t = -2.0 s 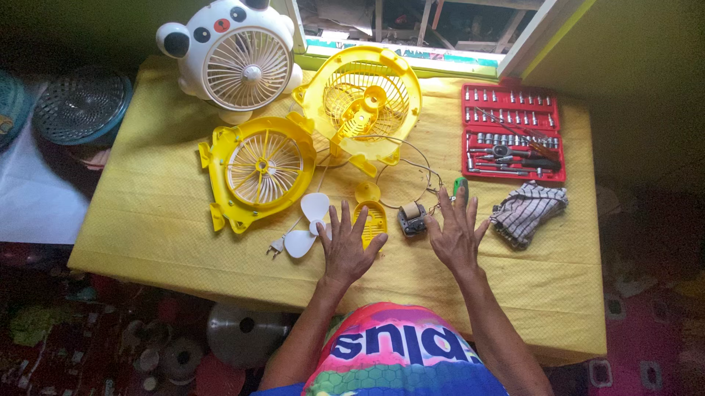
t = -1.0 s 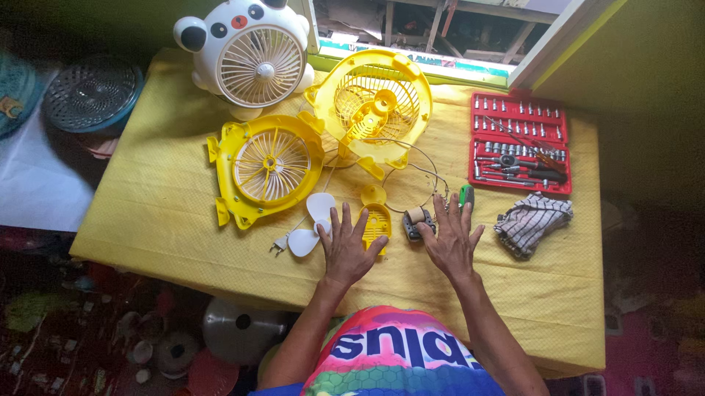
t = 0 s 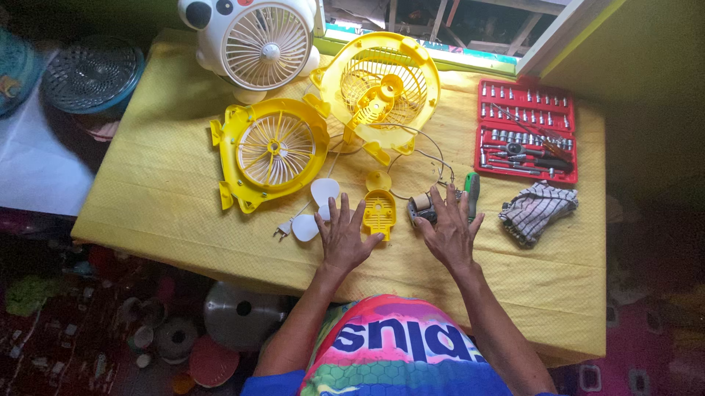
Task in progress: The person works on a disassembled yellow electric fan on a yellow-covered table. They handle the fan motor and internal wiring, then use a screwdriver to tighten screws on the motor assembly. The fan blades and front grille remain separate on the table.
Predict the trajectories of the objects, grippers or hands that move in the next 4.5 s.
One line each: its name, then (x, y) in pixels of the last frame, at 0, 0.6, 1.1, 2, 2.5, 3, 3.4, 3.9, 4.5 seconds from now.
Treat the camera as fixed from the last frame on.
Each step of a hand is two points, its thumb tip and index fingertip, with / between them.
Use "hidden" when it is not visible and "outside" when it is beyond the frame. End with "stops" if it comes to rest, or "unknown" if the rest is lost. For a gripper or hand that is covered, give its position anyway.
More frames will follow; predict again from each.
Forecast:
yellow rear fan housing: (378, 93) (378, 93) (378, 93) (378, 93) (369, 99) (394, 118) (381, 92) (380, 99) (383, 102)
fan motor: (422, 209) (422, 209) (421, 212) (419, 212) (436, 203) (461, 201) (439, 221) (431, 232) (433, 232)
left hand: (381, 238)/(362, 202) (381, 247)/(366, 207) (369, 246)/(372, 221) (362, 175)/(344, 161) (367, 159)/(368, 153) (386, 182)/(386, 170) (371, 172)/(368, 158) (368, 181)/(365, 168) (367, 185)/(363, 171)
right hand: (416, 222)/(434, 188) (417, 223)/(438, 190) (412, 224)/(426, 194) (415, 222)/(424, 195) (427, 217)/(446, 187) (448, 213)/(470, 182) (432, 236)/(446, 205) (427, 245)/(431, 215) (435, 199)/(450, 182)

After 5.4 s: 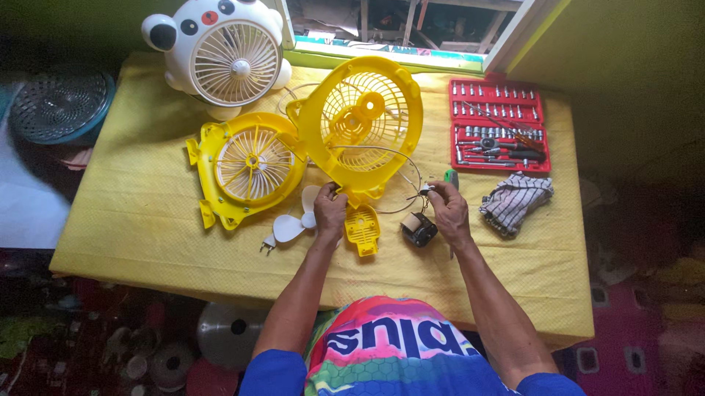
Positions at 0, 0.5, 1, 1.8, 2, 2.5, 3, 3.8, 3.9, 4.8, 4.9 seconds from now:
yellow rear fan housing: (360, 124) (355, 128) (348, 129) (398, 149) (394, 143) (384, 141) (383, 135) (405, 128) (407, 128) (426, 127) (428, 125)
fan motor: (418, 229) (418, 229) (416, 226) (526, 38) (471, 88) (417, 137) (430, 137) (453, 143) (454, 143) (467, 146) (467, 145)
white power cord with plug: (391, 209) (391, 209) (391, 209) (391, 209) (391, 209) (315, 86) (312, 76) (328, 86) (331, 87) (354, 87) (351, 89)
left hand: (346, 195)/(344, 182) (345, 197)/(341, 183) (347, 198)/(342, 185) (392, 216)/(388, 204) (364, 208)/(366, 195) (352, 190)/(344, 181) (350, 184)/(350, 172) (339, 176)/(345, 176) (334, 181)/(341, 181) (346, 186)/(348, 182) (336, 196)/(339, 193)
right hand: (431, 192)/(429, 184) (412, 201)/(433, 178) (406, 229)/(416, 203) (495, 84)/(528, 24) (450, 114)/(473, 46) (407, 156)/(422, 113) (421, 147)/(431, 128) (445, 149)/(454, 137) (446, 149)/(454, 138) (460, 149)/(466, 142) (460, 145)/(466, 137)

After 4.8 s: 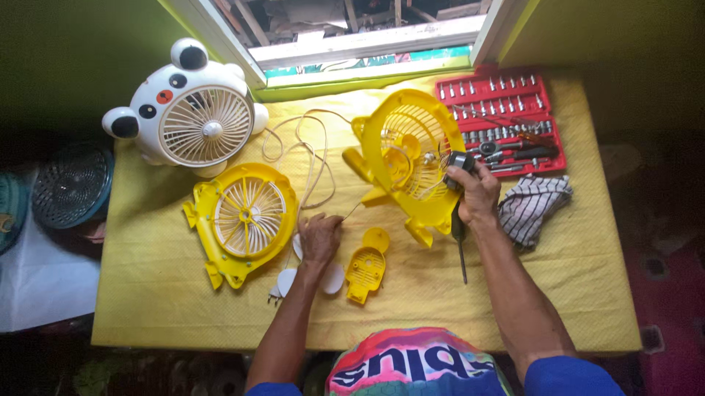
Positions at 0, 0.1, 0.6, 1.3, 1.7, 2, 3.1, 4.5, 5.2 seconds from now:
yellow rear fan housing: (408, 161) (408, 160) (409, 162) (402, 165) (407, 165) (402, 169) (392, 171) (383, 183) (377, 189)
fan motor: (459, 166) (459, 165) (460, 168) (456, 168) (460, 167) (454, 168) (446, 168) (444, 169) (434, 167)
white power cord with plug: (311, 156) (310, 156) (320, 156) (323, 156) (327, 152) (324, 156) (315, 149) (304, 145) (300, 149)
left hand: (340, 225)/(342, 219) (332, 237)/(335, 232) (367, 212)/(366, 206) (363, 215)/(362, 199) (354, 220)/(357, 212) (335, 232)/(345, 227) (357, 227)/(354, 216) (360, 236)/(360, 223) (355, 231)/(355, 227)
right hand: (452, 171)/(458, 160) (451, 168)/(457, 156) (451, 171)/(459, 159) (448, 172)/(454, 159) (450, 169)/(457, 158) (444, 172)/(451, 158) (435, 173)/(442, 162) (432, 170)/(443, 159) (419, 174)/(432, 160)

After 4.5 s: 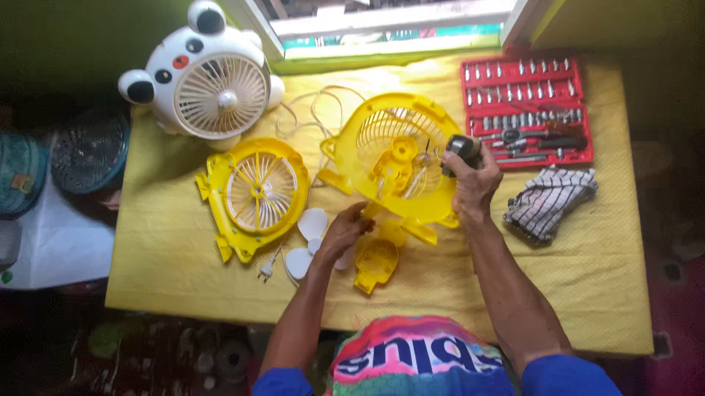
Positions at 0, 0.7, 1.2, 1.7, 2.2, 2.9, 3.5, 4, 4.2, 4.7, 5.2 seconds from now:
yellow rear fan housing: (395, 163) (389, 169) (401, 158) (387, 159) (393, 160) (390, 168) (396, 171) (400, 166) (400, 166) (406, 162) (410, 178)
fan motor: (462, 152) (438, 148) (454, 144) (433, 145) (441, 156) (417, 164) (399, 151) (382, 141) (368, 122) (323, 82) (326, 87)
left hand: (368, 216)/(369, 203) (364, 211)/(364, 206) (363, 222)/(366, 219) (366, 216)/(366, 205) (362, 221)/(366, 210) (353, 211)/(352, 200) (362, 215)/(364, 207) (364, 211)/(348, 219) (394, 184)/(392, 181) (399, 188)/(402, 186) (401, 179)/(410, 176)
right hand: (448, 152)/(461, 141) (434, 156)/(449, 141) (456, 152)/(471, 132) (443, 158)/(474, 122) (449, 157)/(471, 128) (435, 163)/(462, 136) (467, 153)/(496, 114) (487, 158)/(524, 111) (491, 146)/(521, 104) (471, 125)/(495, 87) (463, 131)/(484, 95)

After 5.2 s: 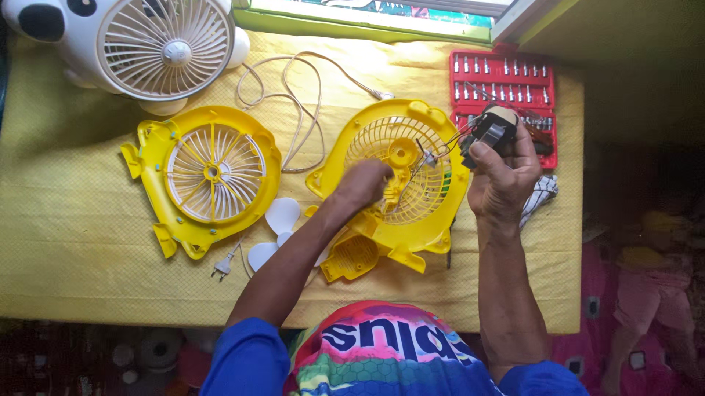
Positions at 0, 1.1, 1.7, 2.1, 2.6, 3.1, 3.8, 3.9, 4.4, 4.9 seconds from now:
yellow rear fan housing: (391, 178) (423, 190) (418, 178) (424, 152) (409, 151) (404, 160) (421, 146) (422, 144) (410, 160) (403, 165)
fan motor: (490, 133) (451, 176) (431, 168) (431, 168) (431, 168) (431, 168) (431, 168) (431, 168) (431, 168) (427, 137)
left hand: (382, 179)/(392, 176) (379, 188)/(378, 159) (376, 186)/(376, 164) (371, 174)/(366, 154) (356, 167)/(351, 148) (355, 154)/(358, 137) (382, 201)/(383, 197) (379, 200)/(380, 196) (375, 210)/(375, 205) (373, 219)/(375, 211)
right hand: (477, 146)/(501, 110) (429, 181)/(446, 136) (449, 180)/(462, 151) (497, 213)/(498, 201) (457, 213)/(450, 206) (452, 196)/(449, 186) (470, 197)/(469, 181) (469, 198)/(469, 181) (459, 199)/(457, 186) (423, 166)/(438, 134)

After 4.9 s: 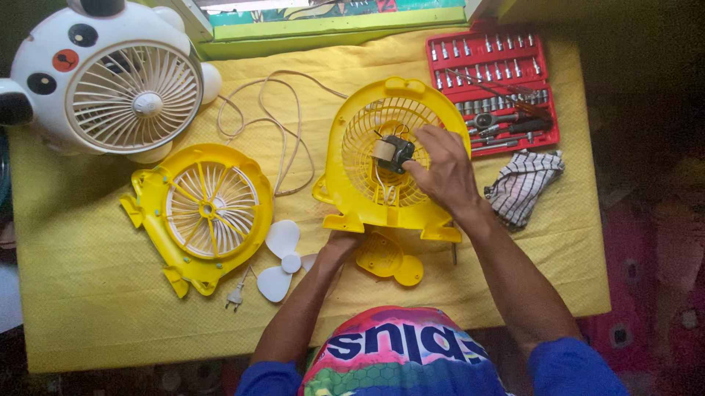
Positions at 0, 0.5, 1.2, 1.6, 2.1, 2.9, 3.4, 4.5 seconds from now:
yellow rear fan housing: (394, 160) (395, 158) (399, 156) (402, 153) (400, 150) (408, 152) (406, 152) (409, 145)
fan motor: (393, 153) (380, 149) (411, 142) (413, 140) (417, 133) (431, 133) (435, 134) (417, 149)
white power cord with plug: (274, 125) (271, 122) (281, 117) (284, 120) (285, 116) (295, 112) (300, 110) (291, 117)
left hand: (374, 218)/(375, 210) (373, 218)/(374, 213) (378, 208)/(379, 205) (381, 206)/(381, 202) (375, 199)/(378, 195) (382, 203)/(383, 199) (378, 205)/(378, 201) (361, 229)/(375, 204)
right hand: (409, 164)/(418, 130) (389, 168)/(390, 139) (406, 169)/(387, 163) (412, 182)/(387, 152) (408, 175)/(395, 163) (401, 186)/(402, 179) (406, 183)/(401, 177) (425, 216)/(419, 190)

